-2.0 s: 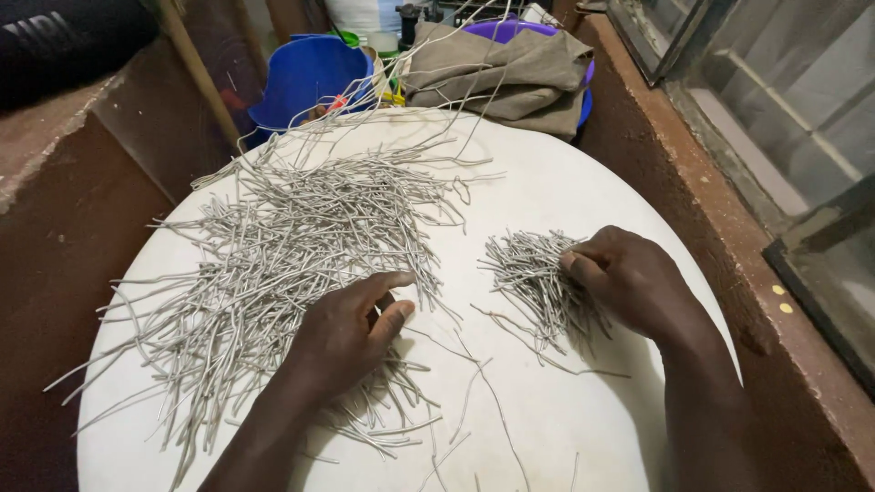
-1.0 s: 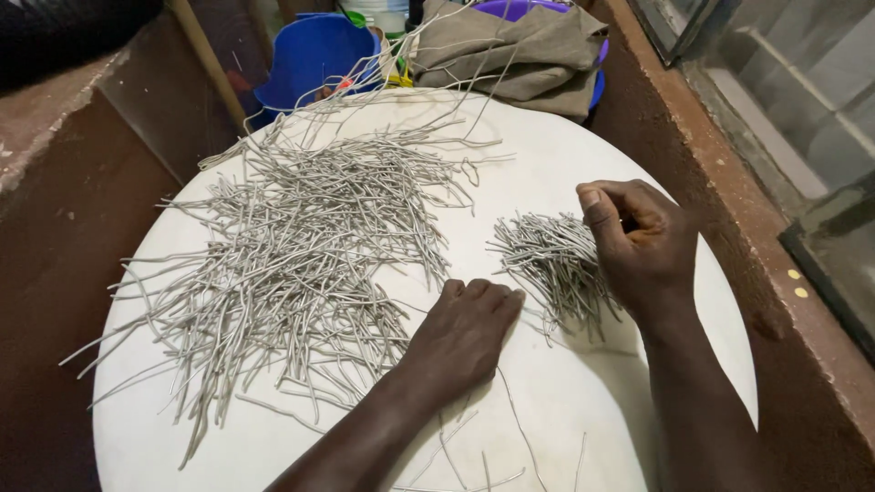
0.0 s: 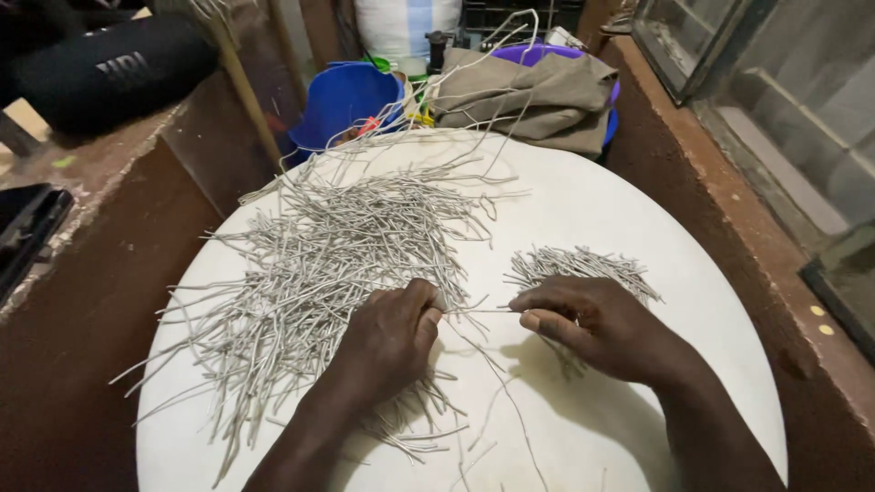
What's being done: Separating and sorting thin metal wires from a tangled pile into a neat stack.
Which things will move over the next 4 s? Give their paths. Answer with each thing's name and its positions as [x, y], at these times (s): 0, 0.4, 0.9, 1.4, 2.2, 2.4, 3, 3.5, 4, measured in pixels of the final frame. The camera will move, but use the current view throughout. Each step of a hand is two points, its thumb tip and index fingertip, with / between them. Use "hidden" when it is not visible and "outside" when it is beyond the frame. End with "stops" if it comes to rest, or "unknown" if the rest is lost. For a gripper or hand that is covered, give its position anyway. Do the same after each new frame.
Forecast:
long thin bent wire: [481, 310] [480, 315] [482, 296] [477, 291] [469, 294] [453, 309] stops
left hand: [438, 313]/[435, 314] [398, 309]/[404, 298] [442, 313]/[443, 310] [443, 303]/[446, 296] [446, 304]/[448, 305] [442, 303]/[443, 305] [443, 311]/[446, 307] [438, 314]/[442, 305] [445, 306]/[446, 302]
right hand: [526, 321]/[515, 309] [520, 314]/[499, 309] [516, 303]/[507, 294] [502, 290]/[504, 304] [496, 291]/[483, 308] [467, 308]/[465, 324] [470, 310]/[465, 333] [457, 314]/[463, 334] [478, 304]/[465, 327]

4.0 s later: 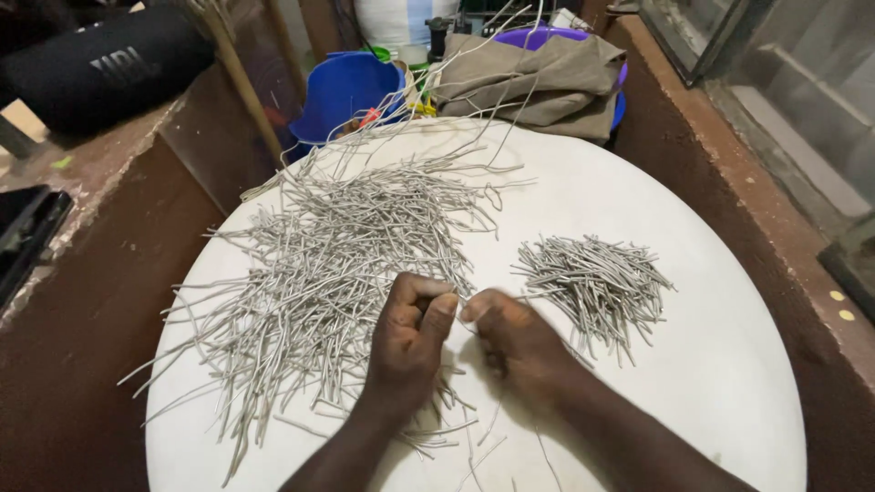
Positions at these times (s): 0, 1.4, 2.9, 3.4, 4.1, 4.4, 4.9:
left hand: [449, 299]/[450, 296] [451, 311]/[461, 325] [444, 308]/[439, 310] [463, 317]/[454, 323] [459, 317]/[445, 324] [446, 308]/[438, 309] [437, 320]/[429, 330]
right hand: [482, 297]/[470, 320] [484, 315]/[471, 264] [462, 334]/[463, 305] [477, 310]/[466, 313] [466, 324]/[457, 319] [471, 325]/[467, 303] [484, 332]/[469, 311]

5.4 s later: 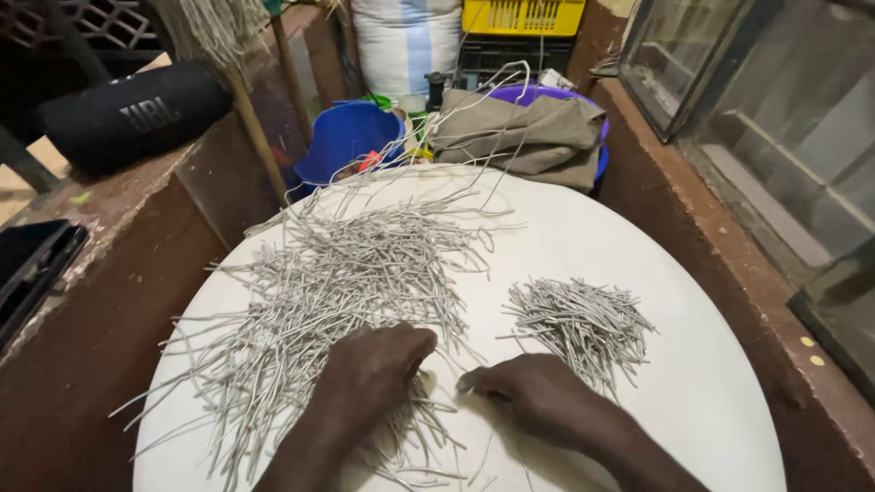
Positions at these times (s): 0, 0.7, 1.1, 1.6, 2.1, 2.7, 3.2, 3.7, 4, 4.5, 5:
long thin bent wire: [451, 364] [453, 361] [451, 338] [458, 337] [587, 284] hidden hidden hidden hidden hidden hidden
thin grey wire: hidden hidden hidden hidden [483, 379] [492, 394] [469, 378] [471, 356] [476, 352] [455, 343] [453, 345]
left hand: [414, 360]/[423, 360] [445, 359]/[449, 351] [441, 339]/[463, 313] [440, 346]/[457, 311] [448, 339]/[459, 321] [481, 372]/[487, 376] [422, 344]/[446, 308] [445, 354]/[439, 362] [452, 366]/[449, 374] [448, 347]/[448, 351] [439, 342]/[442, 339]
right hand: [463, 401]/[460, 395] [457, 368]/[449, 392] [449, 354]/[435, 347] [455, 351]/[461, 368] [592, 288]/[594, 287] [518, 375]/[509, 370] [500, 385]/[520, 392] [498, 362]/[504, 373] [495, 350]/[500, 353] [460, 354]/[451, 363] [457, 358]/[453, 366]

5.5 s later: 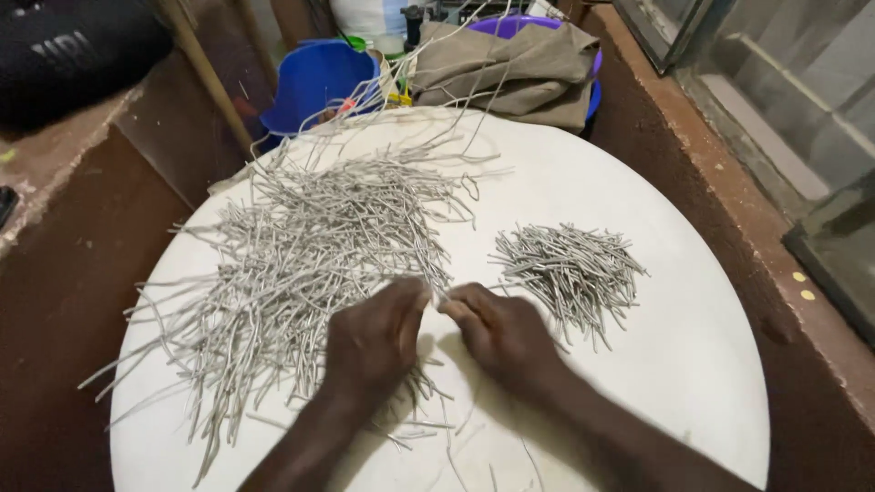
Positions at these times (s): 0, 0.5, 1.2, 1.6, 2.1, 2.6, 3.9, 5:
thin grey wire: [436, 297] [443, 320] [453, 312] [451, 300] [444, 308] [488, 287] [583, 221] hidden
left hand: [421, 299]/[427, 286] [428, 337]/[418, 336] [436, 328]/[433, 328] [407, 296]/[415, 277] [437, 303]/[442, 304] [422, 321]/[443, 315] [376, 275]/[381, 256] [396, 281]/[391, 253]
right hand: [448, 305]/[441, 316] [468, 336]/[475, 342] [477, 317]/[468, 302] [467, 317]/[462, 320] [447, 343]/[436, 349] [509, 313]/[487, 299] [596, 235]/[597, 228] [535, 255]/[532, 262]

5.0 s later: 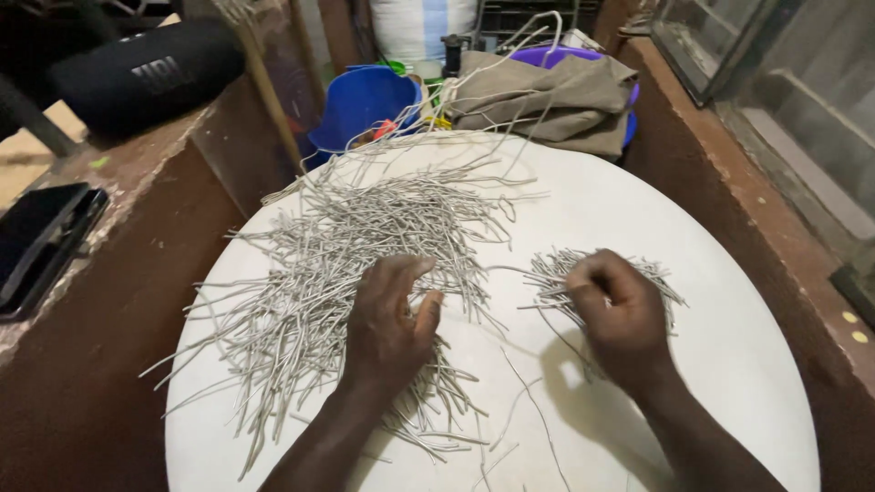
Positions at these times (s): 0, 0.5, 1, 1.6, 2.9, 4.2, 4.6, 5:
thicker light grey wire: [520, 271] [501, 299] [483, 306] [490, 320] [495, 340] [496, 345] [508, 350] [483, 349]
left hand: [435, 295]/[432, 267] [449, 313]/[456, 297] [447, 317]/[460, 278] [465, 330]/[478, 302] [488, 344]/[469, 366] [478, 327]/[495, 361] [501, 359]/[470, 375] [470, 331]/[457, 369]
right hand: [572, 278]/[569, 285] [547, 299]/[535, 303] [521, 312]/[501, 306] [509, 330]/[521, 346] [502, 332]/[519, 360] [505, 333]/[510, 368] [515, 339]/[540, 363] [485, 339]/[500, 371]

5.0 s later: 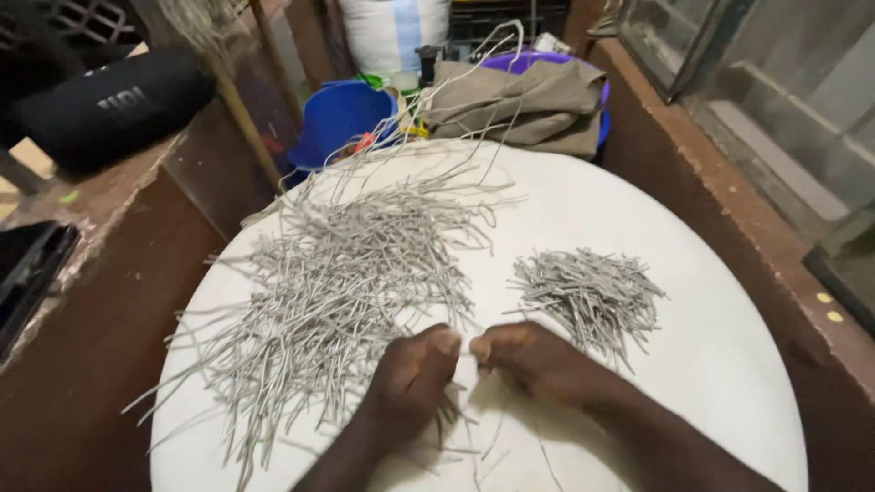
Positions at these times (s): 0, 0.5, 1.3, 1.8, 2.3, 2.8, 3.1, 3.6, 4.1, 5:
thicker light grey wire: [465, 353] [470, 351] [462, 357] [448, 362] [467, 357] [468, 321] [467, 328] [477, 342] [475, 323] [480, 334]
left hand: [450, 336]/[440, 375] [451, 332]/[467, 379] [448, 338]/[443, 384] [421, 330]/[436, 386] [447, 332]/[482, 386] [434, 316]/[424, 335] [468, 346]/[458, 320] [474, 347]/[474, 390] [458, 316]/[460, 371] [459, 353]/[474, 337]
right hand: [467, 342]/[485, 374] [477, 337]/[483, 368] [460, 345]/[487, 372] [460, 348]/[469, 385] [481, 339]/[495, 381] [499, 317]/[489, 337] [501, 333]/[481, 325] [493, 343]/[467, 330] [489, 320]/[476, 318] [491, 341]/[496, 361]

